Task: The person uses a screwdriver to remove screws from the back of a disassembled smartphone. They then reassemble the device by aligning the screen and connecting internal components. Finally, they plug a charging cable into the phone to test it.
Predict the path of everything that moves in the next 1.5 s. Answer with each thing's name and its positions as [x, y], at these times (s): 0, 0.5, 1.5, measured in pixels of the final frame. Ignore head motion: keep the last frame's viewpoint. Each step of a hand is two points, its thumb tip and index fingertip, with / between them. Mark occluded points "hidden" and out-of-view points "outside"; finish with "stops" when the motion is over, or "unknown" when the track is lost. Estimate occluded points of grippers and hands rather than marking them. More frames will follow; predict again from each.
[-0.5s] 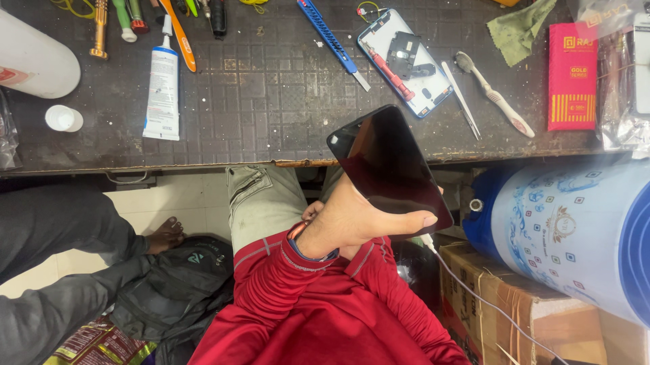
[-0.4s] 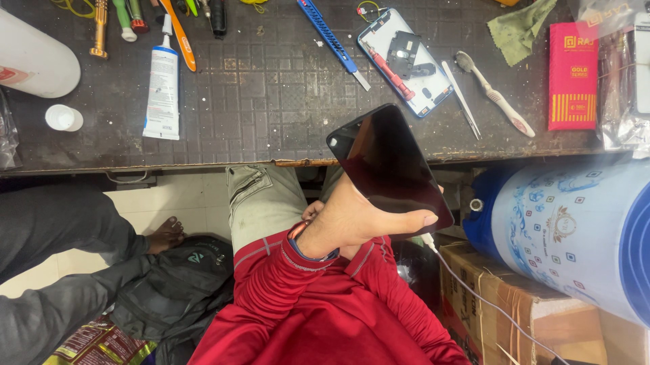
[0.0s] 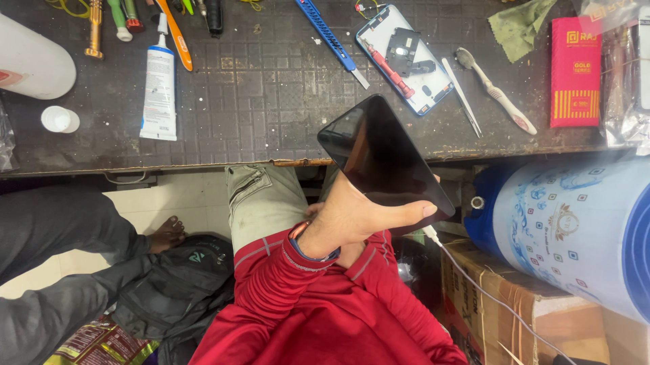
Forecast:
white charging cable: [484, 294] [486, 290] [506, 305]
left hand: [428, 212]/[378, 108] [428, 213]/[423, 176] [430, 210]/[395, 110]
right hand: [310, 242]/[311, 219] [375, 291]/[380, 286] [429, 236]/[444, 236]

